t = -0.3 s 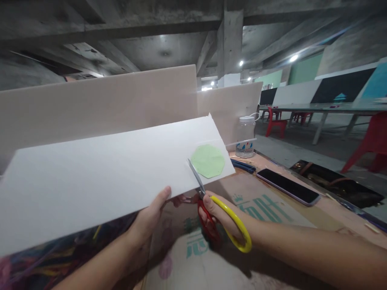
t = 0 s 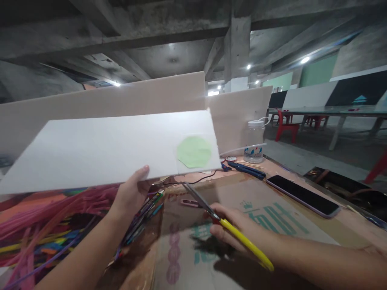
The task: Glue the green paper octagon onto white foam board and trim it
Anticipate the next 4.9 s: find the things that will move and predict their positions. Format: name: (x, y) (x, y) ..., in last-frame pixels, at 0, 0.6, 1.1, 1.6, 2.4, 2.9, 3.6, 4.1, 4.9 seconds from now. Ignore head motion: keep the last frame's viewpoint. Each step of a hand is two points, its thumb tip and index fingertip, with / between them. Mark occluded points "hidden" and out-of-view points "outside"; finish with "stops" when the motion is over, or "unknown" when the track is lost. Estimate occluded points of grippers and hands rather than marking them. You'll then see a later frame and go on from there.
large white foam board: (115, 151) (128, 152) (173, 156) (166, 185) (162, 180) (151, 182) (138, 169) (96, 118) (92, 169)
small white foam board piece: hidden hidden hidden hidden hidden (240, 158) (242, 172) (232, 201) (233, 200)
green paper octagon: (194, 152) (211, 162) (244, 154) (237, 167) (236, 161) (238, 160) (240, 172) (230, 201) (231, 200)
red and yellow scissors: (227, 226) (249, 200) stops
left hand: (149, 166)/(148, 164) (167, 175)/(168, 174) (176, 188)/(173, 165) (161, 143)/(147, 159) (160, 141)/(145, 158) (171, 136)/(156, 152) (148, 131)/(130, 140) (112, 103)/(118, 103) (114, 146)/(115, 147)
right hand: (205, 235)/(205, 224) (235, 166)/(223, 174) (260, 150)/(250, 146) (251, 156)/(236, 158) (247, 151)/(237, 153) (251, 153)/(246, 157) (250, 164)/(241, 167) (232, 191)/(228, 194) (232, 188)/(230, 195)

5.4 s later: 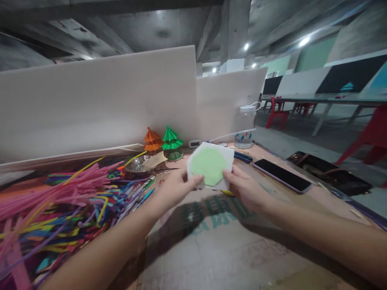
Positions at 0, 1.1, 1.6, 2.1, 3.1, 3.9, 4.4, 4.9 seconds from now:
small white foam board piece: (210, 164) (184, 176) (179, 172) (176, 171) (182, 171) stops
green paper octagon: (209, 166) (186, 174) (179, 171) (176, 169) (183, 171) stops
small pink thread snips: hidden hidden hidden (206, 172) (205, 155) (205, 158) stops
left hand: (206, 174)/(205, 175) (179, 177)/(178, 172) (172, 172)/(172, 168) (168, 169)/(170, 165) (174, 172)/(175, 165) (174, 173)/(175, 166) stops
right hand: (220, 169)/(214, 164) (208, 177)/(207, 183) unknown

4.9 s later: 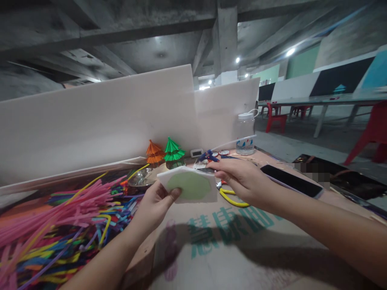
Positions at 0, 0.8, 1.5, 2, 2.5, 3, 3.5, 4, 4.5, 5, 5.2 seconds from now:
small white foam board piece: (189, 184) (192, 186) (195, 189) (192, 189) (179, 178) (173, 167) (166, 162) (170, 166) (199, 241) stops
green paper octagon: (189, 185) (192, 187) (196, 189) (192, 190) (179, 177) (172, 165) (164, 161) (169, 166) (199, 232) (200, 224) (200, 224)
red and yellow scissors: (230, 195) (230, 195) (230, 195) (230, 195) (230, 195) (227, 191) (219, 179) (218, 186) (225, 184) (219, 186) (219, 186)
small pink thread snips: (209, 171) (208, 171) (210, 167) (210, 168) (211, 174) (207, 204) stops
left hand: (181, 187)/(181, 178) (186, 190)/(185, 180) (189, 193)/(186, 183) (182, 187)/(181, 177) (174, 178)/(171, 168) (166, 171)/(163, 162) (161, 172)/(157, 161) (163, 171)/(162, 159) (194, 221)/(201, 212) (194, 223)/(194, 212) (211, 254)/(204, 218)
right hand: (216, 174)/(204, 168) (215, 176)/(201, 169) (213, 167)/(204, 174) (215, 171)/(202, 169) (210, 177)/(207, 180) (228, 192)/(219, 185) (209, 178)/(206, 175) (206, 177)/(206, 176) (224, 182)/(220, 174) (209, 166)/(212, 160) (210, 164)/(210, 160)

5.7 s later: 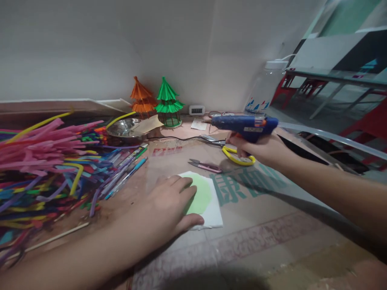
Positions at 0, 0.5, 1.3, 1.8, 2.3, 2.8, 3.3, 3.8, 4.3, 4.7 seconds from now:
small white foam board piece: (200, 201) (200, 201) (200, 201) (188, 197) (197, 199) stops
green paper octagon: (199, 196) (199, 196) (195, 186) (187, 184) (193, 187) (191, 186) (189, 185) (189, 186) (191, 186) (193, 186)
blue hot glue gun: (247, 126) (243, 153) (221, 194) (207, 196) (208, 198) hidden hidden hidden hidden hidden
left hand: (199, 220)/(192, 197) (200, 211)/(190, 196) (193, 188)/(186, 194) (182, 194)/(186, 188) (190, 183)/(186, 188) (191, 182)/(191, 184) (192, 180)/(191, 182) (192, 180)/(190, 183) stops
right hand: (228, 139)/(230, 142) (226, 166)/(226, 163) (238, 213)/(239, 200) (232, 205)/(229, 196) (231, 203)/(224, 189) (201, 211)/(211, 198) (199, 203)/(208, 195) (208, 203)/(208, 182) unknown

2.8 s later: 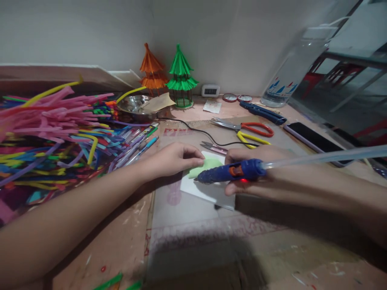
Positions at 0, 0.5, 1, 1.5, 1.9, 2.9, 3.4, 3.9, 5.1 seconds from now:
blue hot glue gun: (233, 172) (226, 171) (237, 167) (251, 165) (263, 163) (248, 169) (262, 162) (255, 163) (259, 161)
right hand: (220, 190)/(229, 180) (217, 183)/(225, 176) (227, 184)/(224, 165) unknown

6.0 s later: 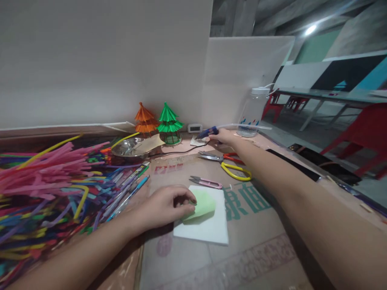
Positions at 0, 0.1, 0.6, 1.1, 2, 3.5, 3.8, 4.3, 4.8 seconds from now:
small pink thread snips: (206, 182) (206, 182) (206, 182) (206, 182) (206, 182) (206, 182) (206, 182) (209, 160) (193, 169)
blue hot glue gun: (209, 133) (209, 132) (210, 136) (210, 136) (208, 146) (207, 133) stops
left hand: (194, 208)/(195, 206) (195, 216)/(196, 208) (192, 202)/(194, 202) (191, 199)/(193, 201) (191, 201)/(196, 202) (190, 200)/(194, 203) (189, 199)/(193, 202) (189, 190)/(190, 187) (186, 184)/(180, 198)
right hand: (208, 137)/(209, 134) (210, 138)/(211, 136) (216, 162)/(215, 159) (211, 165)/(207, 160) (212, 152)/(213, 148) (211, 130)/(208, 126) (206, 167)/(205, 166) (204, 170)/(209, 170) (209, 171)/(206, 156)

